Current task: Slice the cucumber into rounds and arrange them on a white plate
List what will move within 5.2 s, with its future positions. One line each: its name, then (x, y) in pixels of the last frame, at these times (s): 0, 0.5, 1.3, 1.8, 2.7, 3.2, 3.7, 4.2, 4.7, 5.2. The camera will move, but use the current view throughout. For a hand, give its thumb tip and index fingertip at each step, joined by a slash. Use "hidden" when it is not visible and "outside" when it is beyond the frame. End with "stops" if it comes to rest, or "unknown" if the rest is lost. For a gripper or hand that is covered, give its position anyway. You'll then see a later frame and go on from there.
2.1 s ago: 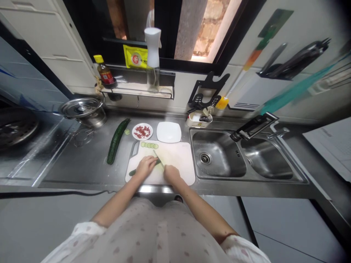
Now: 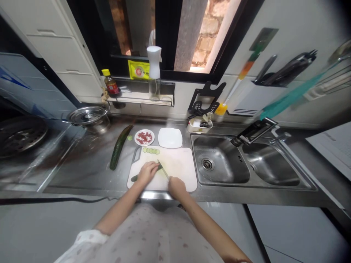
kitchen knife with black handle: (166, 173) (163, 169) (169, 178) (172, 177) (176, 175) (176, 173) (179, 172) stops
thin round cucumber slice: hidden hidden hidden (168, 171) (167, 168) (166, 161) (160, 153) stops
left hand: (157, 167)/(160, 165) (157, 167)/(160, 165) (157, 167)/(160, 165) (156, 166)/(158, 163) (166, 167)/(167, 166) (163, 160)/(163, 160) (157, 152)/(158, 151) (158, 153)/(159, 154) (157, 152)/(160, 153) (155, 157)/(155, 156)
right hand: (172, 182)/(170, 182) (170, 177)/(167, 177) (175, 186)/(173, 186) (180, 185)/(178, 185) (181, 181)/(180, 171) (184, 181)/(183, 172) (187, 181)/(185, 172) (186, 180)/(185, 172) (186, 180)/(186, 172) (184, 176)/(183, 172)

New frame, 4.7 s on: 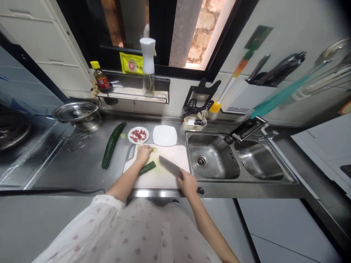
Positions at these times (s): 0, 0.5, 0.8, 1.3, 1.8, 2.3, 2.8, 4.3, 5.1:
kitchen knife with black handle: (173, 169) (172, 167) (170, 165) (166, 163) (160, 165) (159, 166) (158, 165) (156, 163) (156, 163)
left hand: (152, 150)/(154, 151) (149, 155)/(149, 153) (150, 161)/(151, 160) (152, 165)/(153, 164) stops
right hand: (180, 177)/(180, 169) (178, 174)/(178, 169) (175, 171)/(175, 169) (168, 170)/(168, 172) (165, 172)/(165, 174) (164, 173)/(163, 175) (163, 172)/(162, 172) stops

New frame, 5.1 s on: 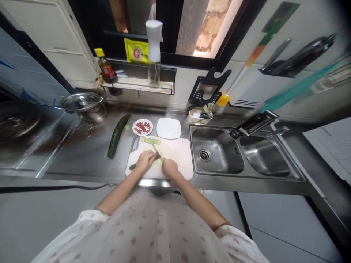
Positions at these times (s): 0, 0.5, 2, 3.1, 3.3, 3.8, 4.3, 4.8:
right hand: (165, 163)/(163, 163) (166, 164)/(164, 165) (166, 164)/(164, 165) (166, 166)/(164, 166) (168, 169)/(166, 169) (167, 166)/(164, 165) (169, 170)/(167, 170) (168, 167)/(165, 167)

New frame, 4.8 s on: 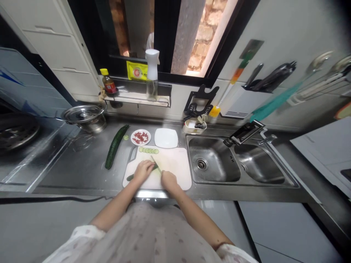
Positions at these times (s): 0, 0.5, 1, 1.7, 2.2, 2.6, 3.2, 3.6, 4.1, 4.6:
kitchen knife with black handle: (159, 167) (162, 174) (166, 174) (169, 174) (172, 176) (173, 175) (174, 173) (173, 173) (174, 172) (170, 170)
thin round cucumber slice: hidden hidden (164, 169) (164, 167) (165, 170) (164, 162) (160, 151) stops
left hand: (153, 165)/(155, 165) (153, 165)/(155, 165) (154, 165)/(155, 165) (159, 164)/(159, 160) (164, 169)/(165, 168) (161, 161)/(163, 161) (158, 149)/(159, 149) (158, 152)/(158, 153) (156, 152)/(157, 152) (150, 161)/(151, 160)
right hand: (166, 177)/(163, 177) (170, 184)/(167, 184) (173, 183)/(172, 184) (176, 181)/(176, 173) (177, 183)/(177, 174) (180, 182)/(179, 175) (183, 183)/(182, 176) (183, 182)/(182, 176) (182, 182)/(182, 175) (177, 176)/(176, 176)

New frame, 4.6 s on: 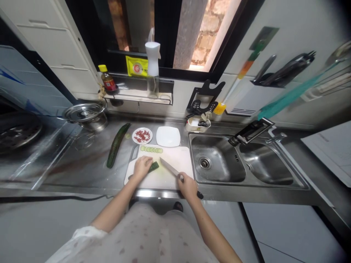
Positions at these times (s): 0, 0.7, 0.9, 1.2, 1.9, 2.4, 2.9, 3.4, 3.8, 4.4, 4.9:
kitchen knife with black handle: (172, 169) (167, 166) (165, 166) (163, 166) (161, 167) (159, 164) (162, 171) (158, 163) (160, 167) (160, 167) (158, 163)
left hand: (152, 160)/(152, 159) (154, 164)/(155, 164) (155, 165)/(156, 164) stops
right hand: (179, 176)/(178, 176) (171, 174)/(171, 177) (169, 174)/(169, 177) (168, 174)/(168, 177) (166, 174)/(166, 175) (163, 170)/(163, 170) (168, 179)/(168, 180) (164, 171)/(162, 171) (166, 175)/(164, 175) (165, 174)/(163, 175) (163, 172)/(161, 172)

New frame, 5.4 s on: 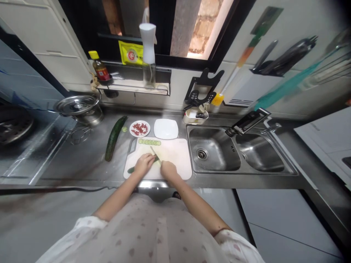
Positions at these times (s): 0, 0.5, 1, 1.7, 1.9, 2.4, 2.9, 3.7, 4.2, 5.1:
kitchen knife with black handle: (157, 157) (158, 159) (156, 156) (156, 155) (156, 155) (159, 159) (157, 157) (158, 158) (163, 166) (171, 164)
right hand: (165, 166)/(162, 166) (164, 166)/(162, 166) (163, 165)/(161, 165) (163, 164)/(161, 164) (162, 164)/(160, 163) (165, 168)/(163, 168) (164, 165)/(161, 165) (165, 166)/(162, 167) (170, 175)/(167, 174) (179, 171)/(178, 167)

